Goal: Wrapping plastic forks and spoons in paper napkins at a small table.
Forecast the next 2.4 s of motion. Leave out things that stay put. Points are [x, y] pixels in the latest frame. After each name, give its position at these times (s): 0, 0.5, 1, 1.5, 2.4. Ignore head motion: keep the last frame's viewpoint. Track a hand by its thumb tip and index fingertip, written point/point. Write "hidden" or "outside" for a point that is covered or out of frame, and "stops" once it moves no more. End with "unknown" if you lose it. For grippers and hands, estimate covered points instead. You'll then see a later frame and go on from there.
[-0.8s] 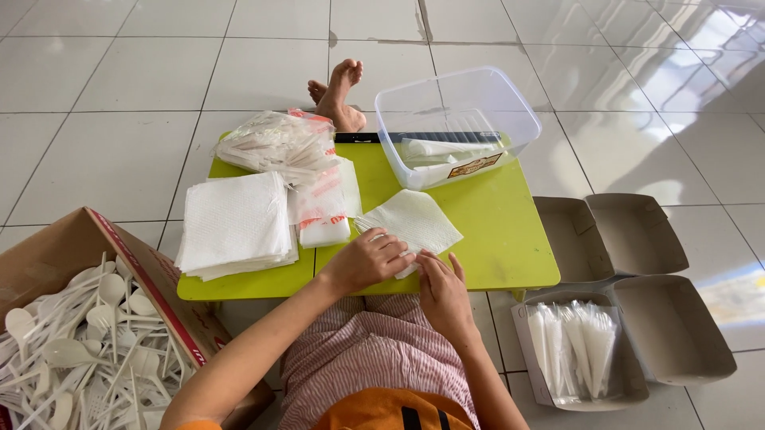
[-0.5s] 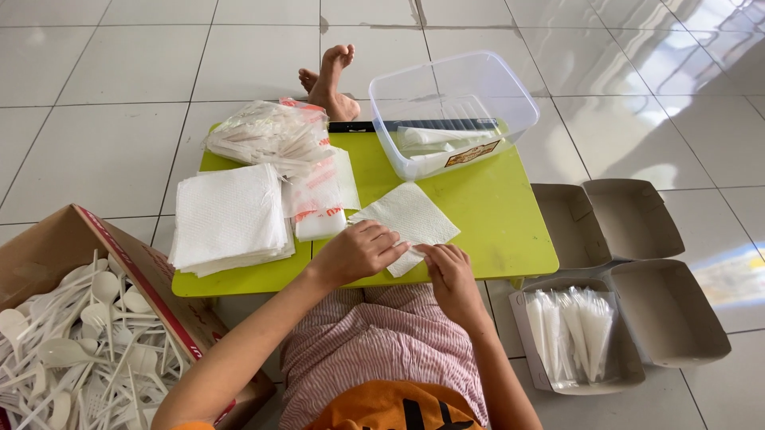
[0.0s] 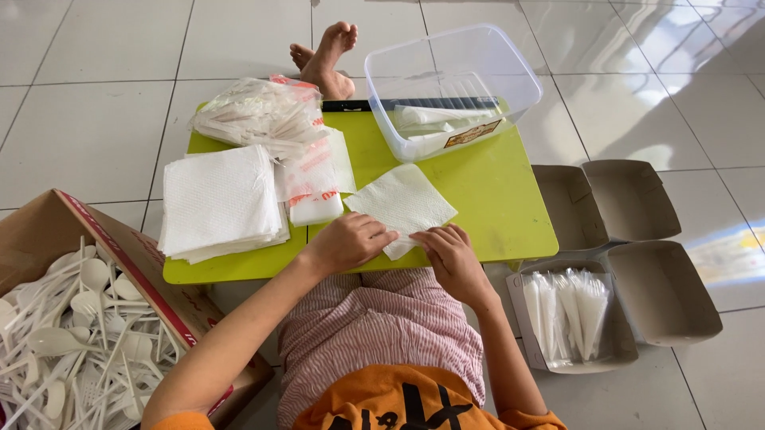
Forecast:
left hand: [385, 237]/[389, 235] [380, 233]/[390, 230] [388, 237]/[394, 233] [377, 226]/[382, 224] [376, 228]/[375, 228]
right hand: [426, 247]/[413, 236] [426, 237]/[420, 224] [433, 231]/[427, 219] [429, 233]/[427, 225] [444, 235]/[429, 225]

